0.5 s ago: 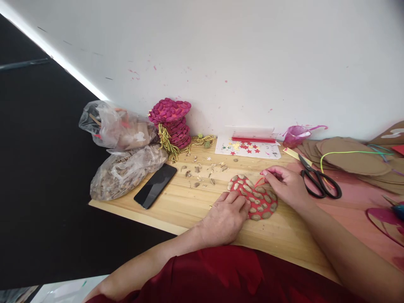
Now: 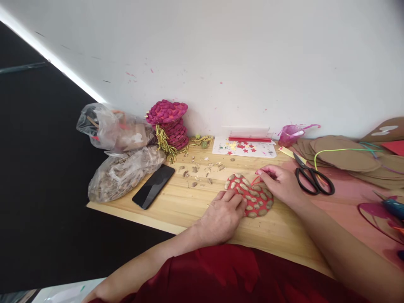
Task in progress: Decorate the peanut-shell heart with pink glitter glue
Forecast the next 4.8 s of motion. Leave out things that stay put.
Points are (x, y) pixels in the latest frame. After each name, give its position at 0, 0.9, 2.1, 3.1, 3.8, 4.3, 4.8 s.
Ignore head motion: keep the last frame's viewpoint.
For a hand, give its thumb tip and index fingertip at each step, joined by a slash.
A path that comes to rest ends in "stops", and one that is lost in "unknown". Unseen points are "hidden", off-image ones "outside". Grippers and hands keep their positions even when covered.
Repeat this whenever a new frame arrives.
red peanut-shell heart: (250, 196) (251, 196) (253, 198) (272, 198) stops
left hand: (241, 213)/(244, 205) (241, 213)/(244, 205) (240, 210)/(247, 191) (223, 168)/(222, 171) (218, 167)/(219, 168) (217, 167)/(221, 165) (217, 152)/(219, 151)
right hand: (258, 171)/(257, 175) (257, 171)/(257, 175) (258, 170)/(258, 174) (267, 164)/(266, 167) (264, 167)/(262, 171) stops

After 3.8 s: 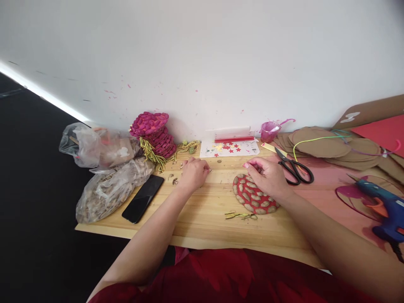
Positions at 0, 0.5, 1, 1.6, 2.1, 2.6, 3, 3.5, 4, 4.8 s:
peanut shell scraps: (174, 180) (174, 180) (174, 180) (174, 180) (174, 180) (174, 180) (174, 180) (195, 182) (193, 179) (191, 181)
left hand: (206, 170)/(207, 171) (205, 170)/(209, 168) (205, 155)/(207, 154) (203, 170)/(205, 169) (202, 161)/(204, 161) (216, 162)/(219, 161) (208, 157)/(211, 158) (205, 158)/(208, 158) (185, 163)/(189, 157) (181, 171)/(185, 168)
right hand: (246, 165)/(246, 168) (245, 165)/(245, 169) (244, 165)/(244, 170) (244, 166)/(245, 172) (243, 167)/(244, 173) (243, 168)/(243, 174) (242, 169)/(243, 174) (242, 170)/(242, 174) (242, 167)/(238, 167) (197, 182)/(201, 168)

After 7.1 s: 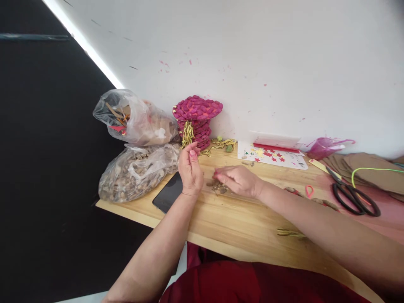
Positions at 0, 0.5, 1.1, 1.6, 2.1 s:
peanut shell scraps: (218, 186) (223, 186) (225, 187) (224, 194) (224, 194)
left hand: (192, 150)/(197, 144) (215, 159)/(215, 155) (226, 173)/(221, 163) (197, 234)/(205, 249) (216, 237)/(230, 240)
right hand: (218, 174)/(211, 177) (237, 172)/(228, 165) (236, 170)/(228, 163) (231, 159)/(216, 163) (237, 176)/(215, 186)

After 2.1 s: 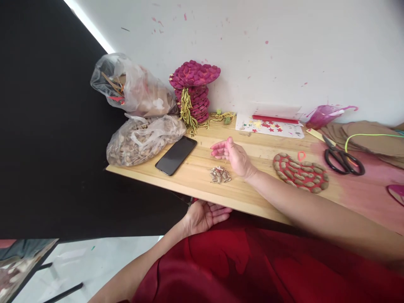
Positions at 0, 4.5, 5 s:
left hand: (212, 197)/(224, 199) (116, 102)/(111, 95) unknown
right hand: (230, 136)/(211, 151) (237, 177)/(231, 187) (243, 176)/(236, 185)

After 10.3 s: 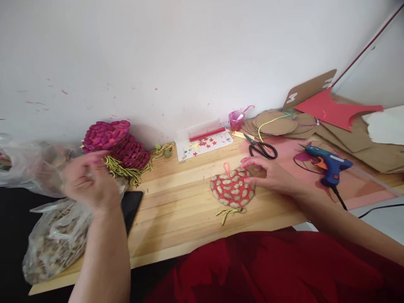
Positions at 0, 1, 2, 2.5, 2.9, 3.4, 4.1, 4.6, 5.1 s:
red peanut-shell heart: (233, 189) (226, 178) (201, 149) (196, 142) (195, 143) (206, 146) (219, 131) (205, 134) (208, 132)
left hand: (93, 157)/(111, 155) (206, 161)/(208, 156) (197, 157)/(194, 156) (196, 155)/(198, 157) (195, 153)/(196, 156) (202, 159)/(202, 159) (226, 145)/(222, 147) (214, 142)/(212, 144) (210, 139)/(208, 147)
right hand: (244, 180)/(243, 170) (236, 198)/(236, 158) (264, 156)/(266, 156) (258, 158)/(261, 159) (252, 154)/(249, 157) (242, 161)/(243, 165) (240, 126)/(240, 131) (240, 119)/(242, 113) (237, 114)/(237, 117)

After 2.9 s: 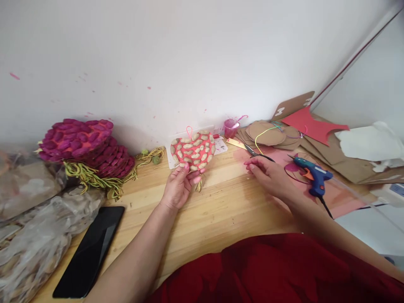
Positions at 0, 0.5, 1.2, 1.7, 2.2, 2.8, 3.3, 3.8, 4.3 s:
red peanut-shell heart: (193, 151) (205, 156) (220, 141) (203, 142) (207, 140) (204, 141) (198, 141) (210, 144) (203, 139)
left hand: (193, 163)/(193, 166) (202, 170)/(200, 170) (228, 156)/(222, 157) (213, 152)/(209, 153) (209, 148)/(205, 155) (211, 150)/(206, 157) (211, 150)/(211, 157) (203, 148)/(204, 156) (209, 150)/(206, 152)
right hand: (251, 165)/(247, 168) (242, 173)/(241, 176) (243, 138)/(240, 142) (237, 128)/(238, 123) (233, 123)/(233, 126) stops

